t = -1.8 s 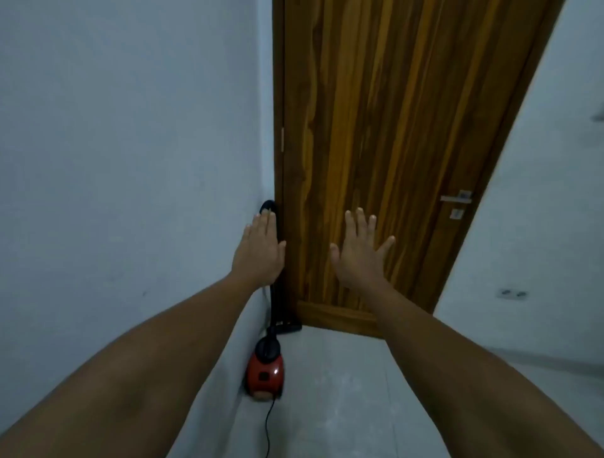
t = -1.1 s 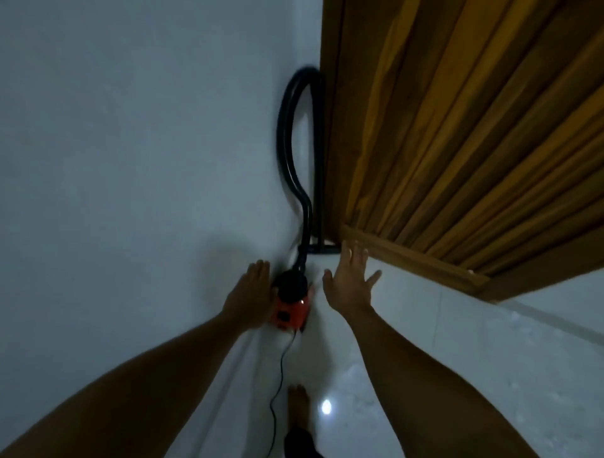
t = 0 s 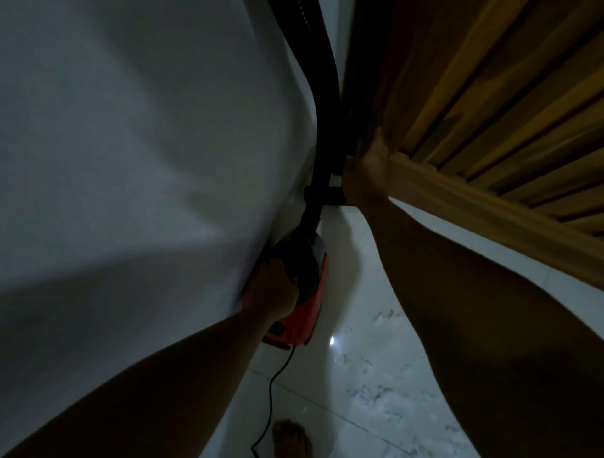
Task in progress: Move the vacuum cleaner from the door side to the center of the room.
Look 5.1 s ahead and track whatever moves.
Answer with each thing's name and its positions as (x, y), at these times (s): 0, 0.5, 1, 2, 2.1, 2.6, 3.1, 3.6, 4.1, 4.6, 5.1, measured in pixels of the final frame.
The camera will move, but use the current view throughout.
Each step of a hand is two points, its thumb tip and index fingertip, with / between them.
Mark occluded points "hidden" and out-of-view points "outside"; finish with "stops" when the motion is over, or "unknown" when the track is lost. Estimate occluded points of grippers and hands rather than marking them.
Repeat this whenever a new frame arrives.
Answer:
red canister vacuum cleaner: (297, 288) (295, 284) (284, 313) outside outside hidden hidden hidden outside outside outside
black vacuum wand with floor nozzle: (359, 104) (364, 106) (369, 109) (476, 153) (489, 169) (466, 416) outside outside outside outside outside
left hand: (292, 276)/(274, 263) (293, 274)/(270, 261) (283, 294)/(261, 282) unknown

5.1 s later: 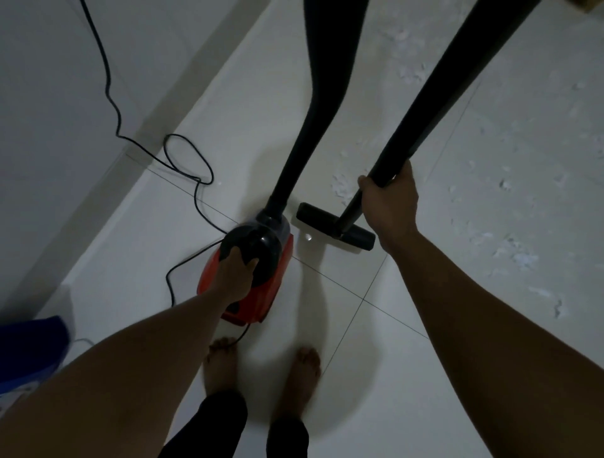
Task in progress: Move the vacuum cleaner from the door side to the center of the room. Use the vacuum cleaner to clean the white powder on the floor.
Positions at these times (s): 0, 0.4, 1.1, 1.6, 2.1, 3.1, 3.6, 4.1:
red canister vacuum cleaner: (253, 269) (249, 265) (246, 264) (244, 263) (240, 272) stops
black vacuum wand with floor nozzle: (406, 140) (365, 142) (359, 161) (367, 163) (385, 99) hidden hidden hidden
left hand: (255, 258)/(246, 261) (254, 255)/(238, 247) unknown
right hand: (363, 179)/(386, 155) (327, 182)/(347, 164) (312, 177)/(333, 172) (320, 178)/(337, 175) (330, 139)/(340, 138) unknown

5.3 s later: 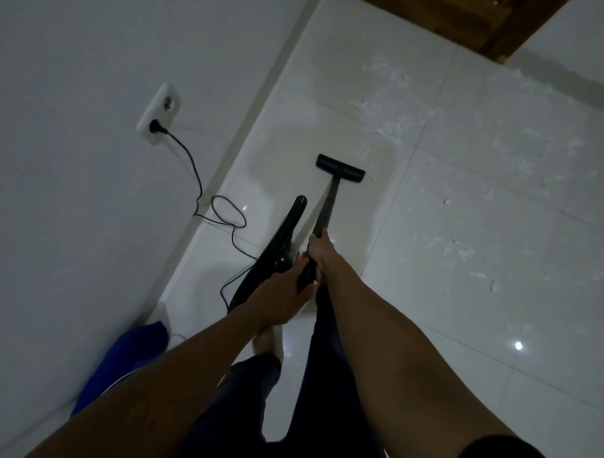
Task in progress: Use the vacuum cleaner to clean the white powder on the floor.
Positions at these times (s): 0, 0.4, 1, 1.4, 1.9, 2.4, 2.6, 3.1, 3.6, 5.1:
black vacuum wand with floor nozzle: (324, 217) (362, 151) (372, 85) (372, 66) (395, 41) outside outside outside outside (397, 157)
left hand: (312, 281)/(311, 251) (363, 202)/(360, 188) (371, 124)/(369, 114) (370, 91)/(368, 85) (388, 61)/(389, 61) (388, 3)/(386, 1) outside outside outside (393, 251)/(378, 218)
right hand: (304, 236)/(325, 231) (346, 180)/(353, 176) (353, 110)/(359, 110) (356, 88)/(361, 90) (377, 65)/(382, 70) (376, 10)/(382, 17) outside/(378, 0) outside outside (375, 192)/(385, 181)

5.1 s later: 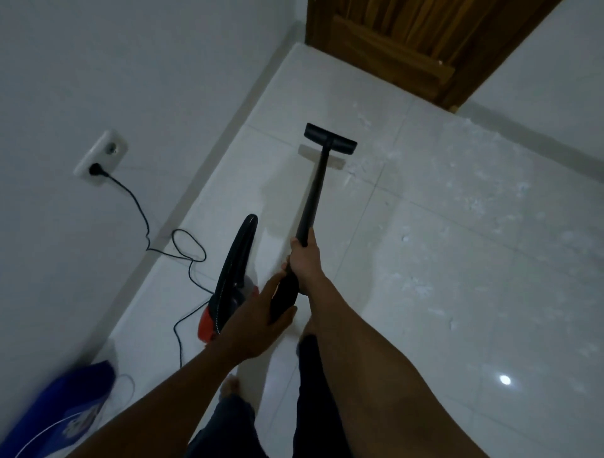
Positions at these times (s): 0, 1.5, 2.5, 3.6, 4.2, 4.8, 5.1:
black vacuum wand with floor nozzle: (310, 210) (236, 433) (352, 292) (367, 169) (364, 119) (377, 67) (374, 58)
left hand: (294, 305)/(286, 269) outside (352, 367)/(346, 350) (369, 210)/(365, 194) (367, 148)/(363, 136) (380, 95)/(371, 85) (372, 88)/(363, 76)
right hand: (294, 241)/(308, 229) (232, 432)/(235, 421) (337, 308)/(341, 297) (351, 190)/(356, 188) (352, 143)/(358, 144) (364, 93)/(371, 97) (360, 84)/(368, 86)

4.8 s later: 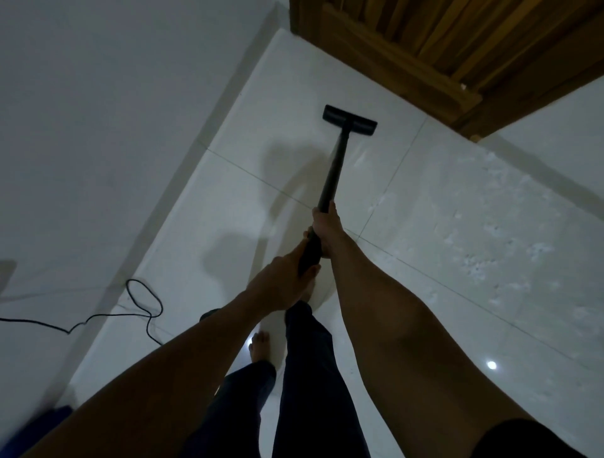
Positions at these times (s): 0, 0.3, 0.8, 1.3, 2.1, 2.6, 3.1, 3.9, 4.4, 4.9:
black vacuum wand with floor nozzle: (331, 184) (334, 155) (335, 137) (327, 153) (282, 397) outside outside outside outside outside
left hand: (316, 262)/(312, 230) (314, 229)/(309, 199) (311, 207)/(301, 186) (305, 233)/(298, 200) outside outside outside outside outside outside
right hand: (315, 209)/(330, 202) (316, 185)/(331, 177) (312, 172)/(327, 154) (314, 181)/(329, 170) (274, 390)/(299, 366) outside outside outside outside outside

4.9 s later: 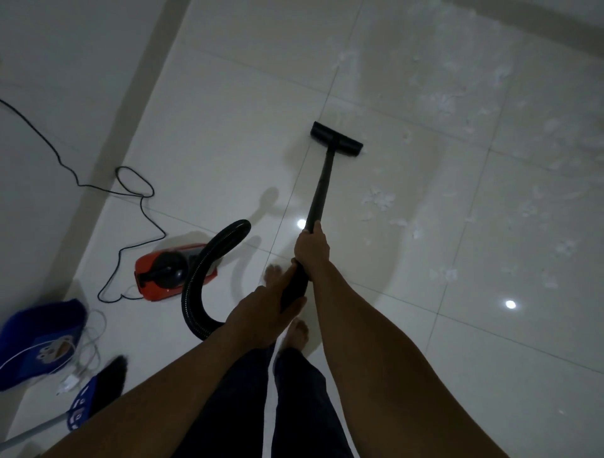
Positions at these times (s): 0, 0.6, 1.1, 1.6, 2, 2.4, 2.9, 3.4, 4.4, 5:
black vacuum wand with floor nozzle: (318, 203) (325, 121) (351, 48) (358, 22) outside outside outside outside outside (324, 135)
left hand: (302, 294)/(296, 256) (314, 190)/(312, 160) (346, 118)/(338, 92) (366, 77)/(357, 55) (355, 39)/(337, 39) outside outside outside (287, 19)/outside (296, 241)/(294, 198)
right hand: (307, 231)/(319, 221) (316, 150)/(328, 147) (338, 91)/(351, 84) (347, 63)/(355, 60) (342, 28)/(351, 28) outside outside outside outside (306, 175)/(330, 162)

